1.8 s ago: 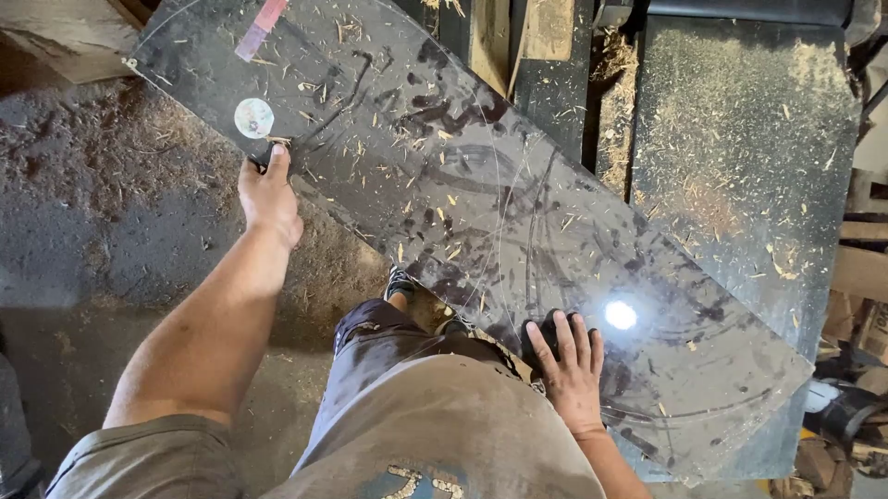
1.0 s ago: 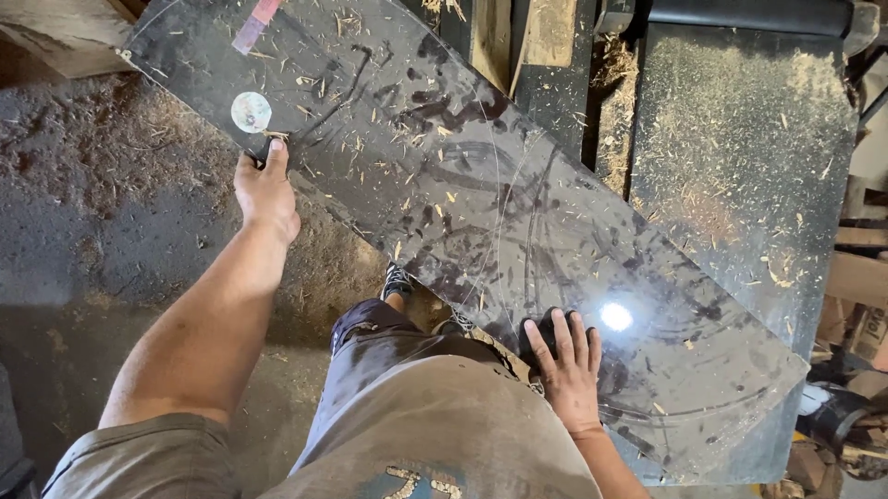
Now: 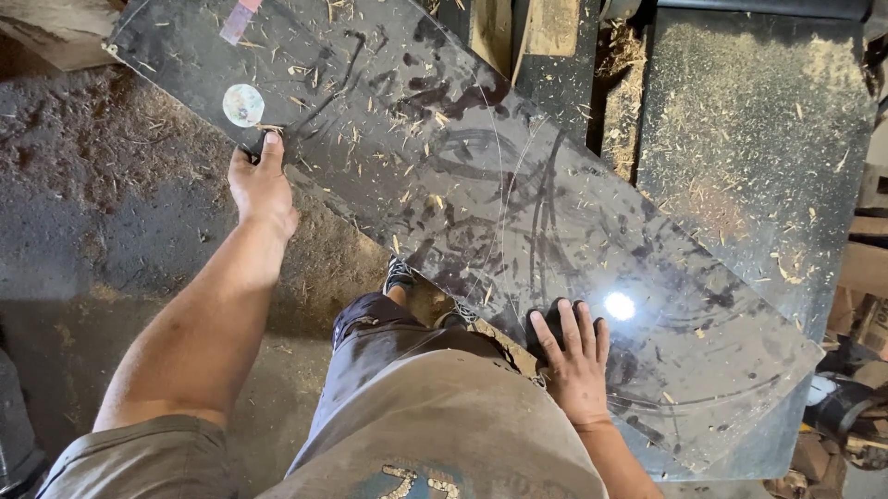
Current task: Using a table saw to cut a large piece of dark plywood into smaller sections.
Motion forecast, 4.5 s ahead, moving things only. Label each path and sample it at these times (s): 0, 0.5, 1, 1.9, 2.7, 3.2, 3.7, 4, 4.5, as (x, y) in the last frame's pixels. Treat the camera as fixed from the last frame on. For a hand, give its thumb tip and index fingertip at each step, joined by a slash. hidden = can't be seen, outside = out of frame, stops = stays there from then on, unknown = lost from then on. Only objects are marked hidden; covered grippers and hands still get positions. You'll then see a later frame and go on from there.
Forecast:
left hand: (273, 136)/(255, 141) (273, 135)/(235, 151) (274, 134)/(261, 139) (268, 133)/(263, 141) (261, 131)/(260, 138) (334, 177)/(265, 126) (418, 265)/(442, 218) stops

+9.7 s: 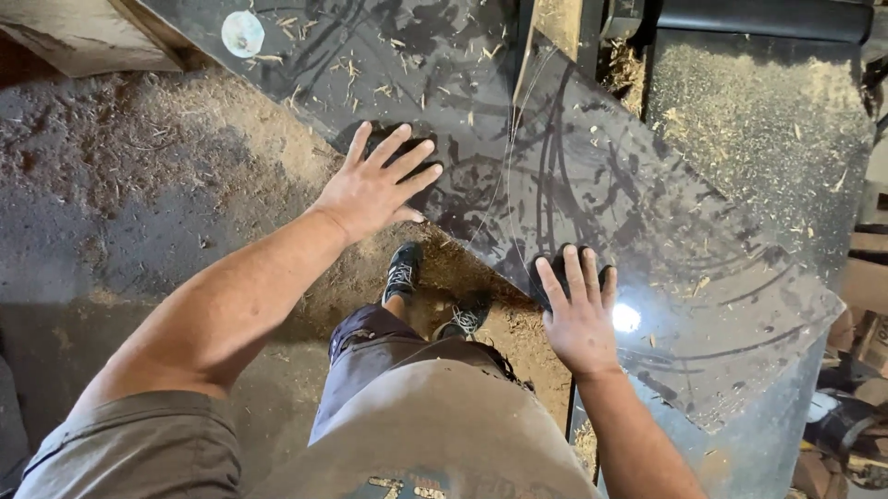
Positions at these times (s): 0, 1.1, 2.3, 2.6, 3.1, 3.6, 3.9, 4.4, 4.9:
left hand: (420, 216)/(442, 167) (422, 214)/(440, 166) (422, 212)/(442, 166) (417, 215)/(445, 159) (419, 217)/(446, 156) stops
right hand: (550, 311)/(539, 259) (549, 309)/(537, 255) (556, 307)/(541, 253) (556, 304)/(544, 253) (556, 302)/(544, 247) (551, 302)/(543, 245) (550, 299)/(544, 243) (550, 296)/(543, 239) (550, 296)/(545, 236)

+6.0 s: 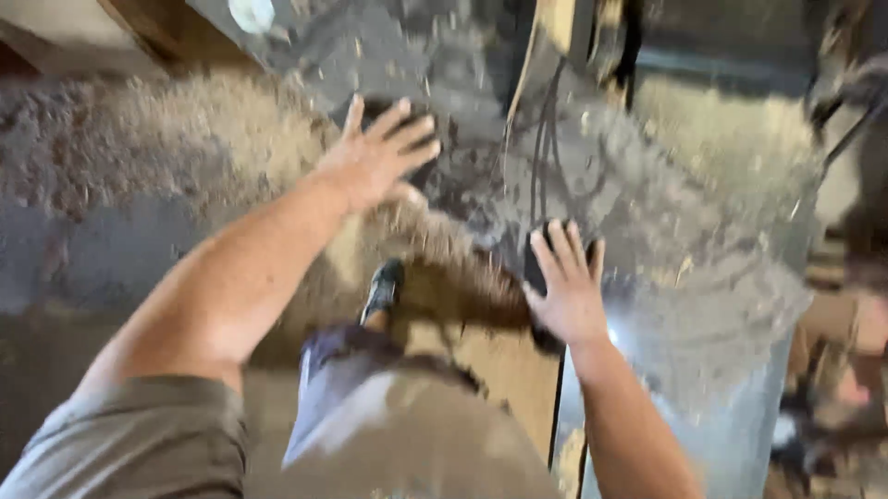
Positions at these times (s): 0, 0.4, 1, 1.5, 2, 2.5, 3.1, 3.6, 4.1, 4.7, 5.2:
large dark dusty plywood panel: (499, 136) (502, 126) (505, 127) (506, 125) (506, 124) (508, 125) (512, 122) (513, 115) (528, 98) (532, 93) (533, 87)
left hand: (413, 210)/(442, 147) (415, 192)/(439, 132) (413, 187)/(437, 127) (411, 184)/(435, 123) (411, 182)/(434, 122) (409, 176)/(433, 116) (408, 169)/(430, 109) (408, 170)/(430, 105) (414, 159)/(435, 92) (414, 139)/(435, 75) (411, 124)/(429, 63)
right hand: (526, 286)/(535, 236) (516, 269)/(545, 218) (516, 269)/(546, 215) (517, 266)/(541, 213) (516, 266)/(541, 210) (515, 261)/(540, 207) (511, 256)/(540, 201) (515, 250)/(539, 197) (517, 238)/(544, 185) (519, 224)/(546, 173) (518, 213)/(545, 163)

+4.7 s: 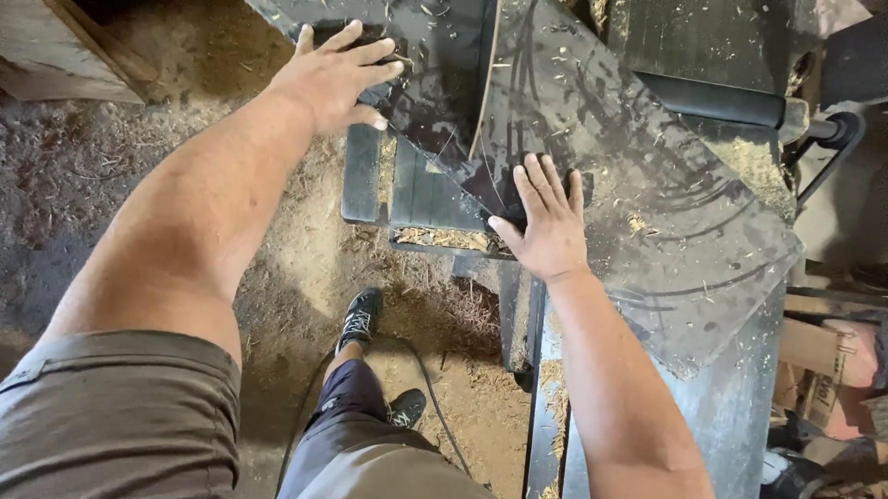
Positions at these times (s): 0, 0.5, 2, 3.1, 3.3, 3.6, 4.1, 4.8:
large dark dusty plywood panel: (499, 80) (501, 76) (620, 177) (619, 174) (621, 173) (629, 170) (636, 168) (599, 138)
dark plywood section with round sticker: hidden hidden (400, 47) (399, 40) (404, 30) outside outside (275, 117)
left hand: (381, 126)/(403, 64) (378, 113)/(397, 55) (375, 95)/(398, 34) (374, 89)/(395, 28) (373, 88)/(397, 22) (377, 92)/(397, 15) (385, 92)/(398, 17) (262, 95)/(250, 113)
right hand: (492, 218)/(517, 166) (490, 206)/(516, 157) (486, 188)/(516, 141) (485, 184)/(517, 137) (485, 181)/(518, 135) (489, 180)/(519, 132) (487, 188)/(524, 135) (472, 180)/(514, 124)

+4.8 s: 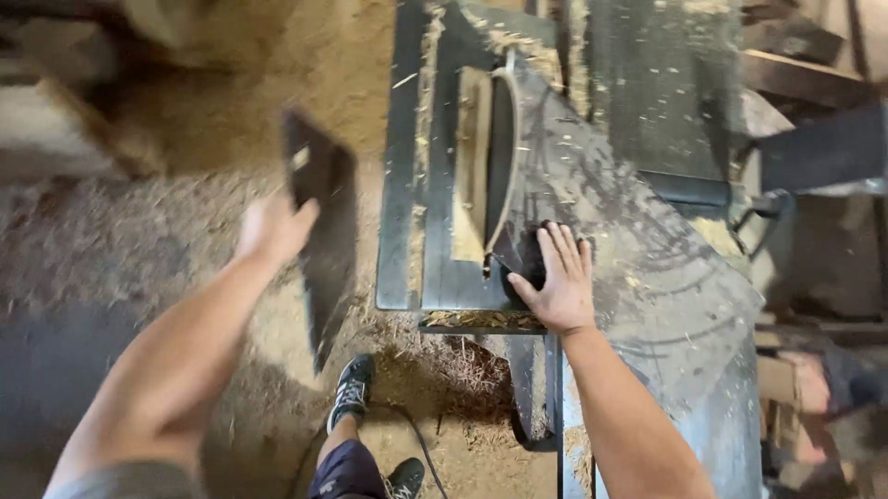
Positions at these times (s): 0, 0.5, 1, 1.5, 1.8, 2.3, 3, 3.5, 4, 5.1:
large dark dusty plywood panel: (617, 243) (634, 255) (654, 261) (662, 278) (658, 288) (658, 291) (651, 344) (674, 479) outside outside
dark plywood section with round sticker: (325, 222) (274, 309) (282, 363) (289, 416) (293, 422) (287, 426) (278, 451) outside outside outside
left hand: (317, 205)/(300, 218) (243, 333)/(224, 338) unknown
right hand: (509, 275)/(542, 228) (556, 270)/(579, 238) (627, 301)/(646, 283) (601, 330)/(626, 295) (578, 360)/(612, 308) (619, 382)/(584, 315) (584, 412)/(566, 367) outside/(581, 496) outside outside

